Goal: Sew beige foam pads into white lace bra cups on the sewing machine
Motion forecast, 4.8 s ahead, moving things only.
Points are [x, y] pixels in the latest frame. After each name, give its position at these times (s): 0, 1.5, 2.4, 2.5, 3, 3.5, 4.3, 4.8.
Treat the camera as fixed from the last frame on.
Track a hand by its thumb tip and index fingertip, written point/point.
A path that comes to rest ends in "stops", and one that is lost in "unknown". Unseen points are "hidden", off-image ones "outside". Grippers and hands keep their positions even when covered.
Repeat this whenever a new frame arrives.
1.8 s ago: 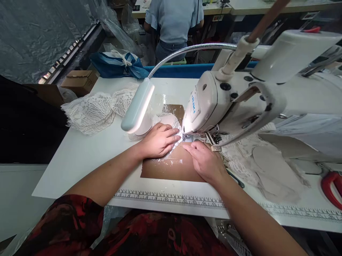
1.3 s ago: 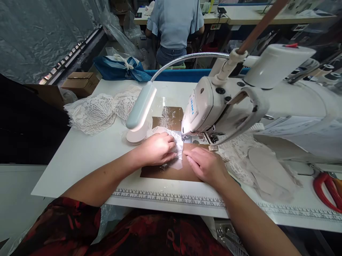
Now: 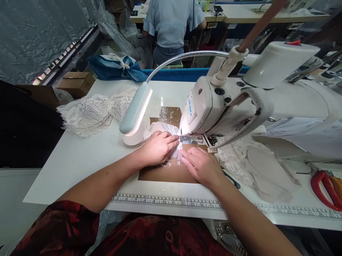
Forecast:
white lace bra cup with beige pad: [167, 137] [167, 175] [162, 193] [162, 195] [165, 189] [169, 194] [171, 183] [198, 201]
white lace bra cup with beige pad: [134, 137] [134, 137] [134, 137] [134, 137] [134, 137] [134, 137] [150, 136] [156, 155]
black thread snips: [231, 179] [220, 168] [179, 165] [182, 163] [188, 167] [183, 164] [187, 160] [190, 157]
left hand: [174, 148]/[179, 142] [167, 158]/[168, 137] [174, 167]/[176, 164] [175, 168]/[178, 165] [154, 159]/[154, 159] [167, 156]/[171, 153] [148, 140]/[143, 130] [156, 149]/[159, 145]
right hand: [183, 157]/[180, 152] [221, 170]/[212, 163] [177, 165]/[172, 155] [173, 166]/[170, 153] [181, 167]/[185, 169] [174, 162]/[173, 162] [184, 177]/[169, 174] [178, 161]/[178, 149]

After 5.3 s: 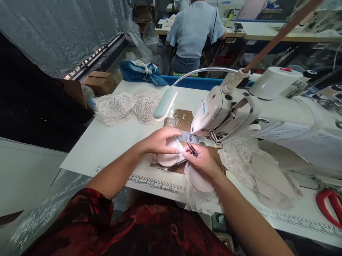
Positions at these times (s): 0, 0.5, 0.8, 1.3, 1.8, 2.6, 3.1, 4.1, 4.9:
white lace bra cup with beige pad: [169, 155] [167, 163] [167, 164] [167, 164] [167, 166] [167, 167] [169, 162] [169, 162] [168, 167]
black thread snips: [192, 150] [191, 146] [191, 151] [188, 152] [185, 151] [186, 154] [191, 150] [186, 150] [182, 151]
left hand: [178, 151]/[181, 136] [183, 155]/[180, 155] [183, 154]/[183, 156] [184, 155]/[176, 159] [184, 156]/[173, 158] [182, 159]/[179, 159] [171, 150]/[173, 148] [182, 151]/[182, 152] [185, 158]/[172, 157]
right hand: [184, 151]/[186, 155] [189, 148]/[184, 146] [189, 152]/[184, 148] [185, 152]/[183, 154] [183, 152]/[180, 154] [181, 153]/[179, 146] [184, 150]/[181, 150] [186, 152]/[182, 147] [181, 152]/[180, 151]

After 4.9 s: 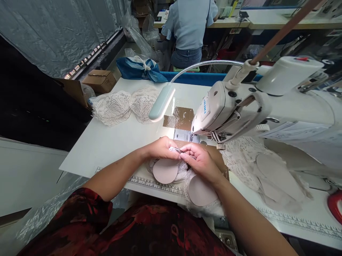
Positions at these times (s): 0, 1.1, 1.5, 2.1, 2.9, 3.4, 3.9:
white lace bra cup with beige pad: [203, 193] [187, 176] [134, 101] [145, 103] stops
white lace bra cup with beige pad: [167, 169] [125, 163] [102, 99] [111, 107] stops
black thread snips: [182, 151] [211, 169] [207, 170] [202, 172] [218, 176] [230, 180] [240, 190]
white lace bra cup with beige pad: hidden hidden hidden hidden [289, 164] [219, 191] [177, 186]
left hand: [185, 159]/[171, 158] [113, 159]/[119, 157] [100, 101]/[100, 97] [194, 178]/[203, 165] [279, 162]/[295, 158] [228, 192]/[220, 184] [171, 164]/[172, 168]
right hand: [181, 153]/[180, 152] [196, 167]/[197, 167] [142, 114]/[138, 108] [205, 178]/[200, 168] [206, 192]/[210, 178] [237, 185]/[227, 173] [195, 172]/[196, 170]

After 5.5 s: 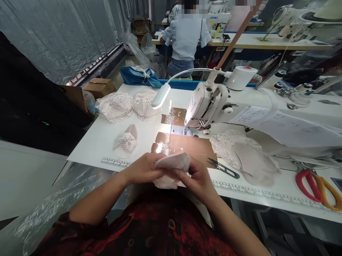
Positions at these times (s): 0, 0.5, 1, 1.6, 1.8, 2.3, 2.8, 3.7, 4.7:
white lace bra cup with beige pad: [172, 169] [173, 169] [175, 163] [172, 168] [171, 169] [172, 166] [176, 167] hidden [178, 130]
left hand: [166, 171]/[168, 165] [174, 176]/[178, 151] [169, 155]/[162, 166] [169, 176]/[170, 156] [171, 171]/[173, 161] [175, 169]/[173, 166] [179, 165]/[174, 168] [165, 129]/[160, 135] [184, 137]/[187, 136]
right hand: [174, 170]/[174, 170] [173, 175]/[172, 168] [185, 179]/[181, 177] [173, 171]/[178, 177] [174, 167]/[174, 171] [176, 166]/[178, 171] [179, 162]/[179, 166] [200, 147]/[197, 148] [191, 143]/[184, 142]

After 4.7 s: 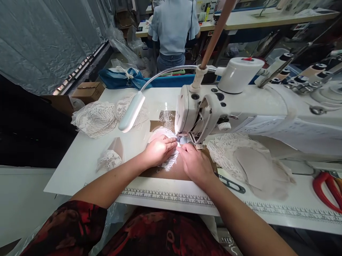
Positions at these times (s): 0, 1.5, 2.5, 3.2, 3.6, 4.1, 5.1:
white lace bra cup with beige pad: [165, 147] [116, 152] stops
white lace bra cup with beige pad: [111, 157] [106, 163] hidden [163, 209] [163, 204] [159, 194] [163, 202]
left hand: [176, 149]/[180, 145] [94, 162]/[98, 162] [135, 179]/[133, 158] [145, 226]/[159, 176] [145, 202]/[147, 196] [133, 182]/[145, 173] [164, 189]/[165, 190]

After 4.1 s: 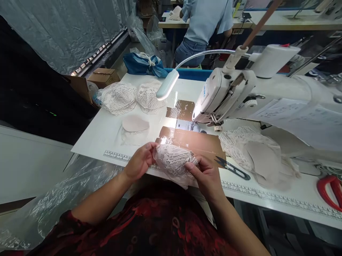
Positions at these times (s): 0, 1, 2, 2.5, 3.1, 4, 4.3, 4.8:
white lace bra cup with beige pad: [175, 164] [178, 170] [175, 132] [182, 136] [181, 123] [180, 122] [178, 122] [166, 113]
left hand: [156, 148]/[163, 146] [182, 158]/[180, 161] [186, 135]/[184, 138] [193, 138]/[192, 138] [190, 132]/[195, 128] [183, 129]/[189, 122] [181, 127]/[188, 122] [212, 108]/[216, 104]
right hand: [186, 163]/[189, 170] [183, 157]/[183, 158] [204, 140]/[197, 138] [198, 142]/[191, 138] [199, 141]/[191, 133] [198, 140]/[191, 139] stops

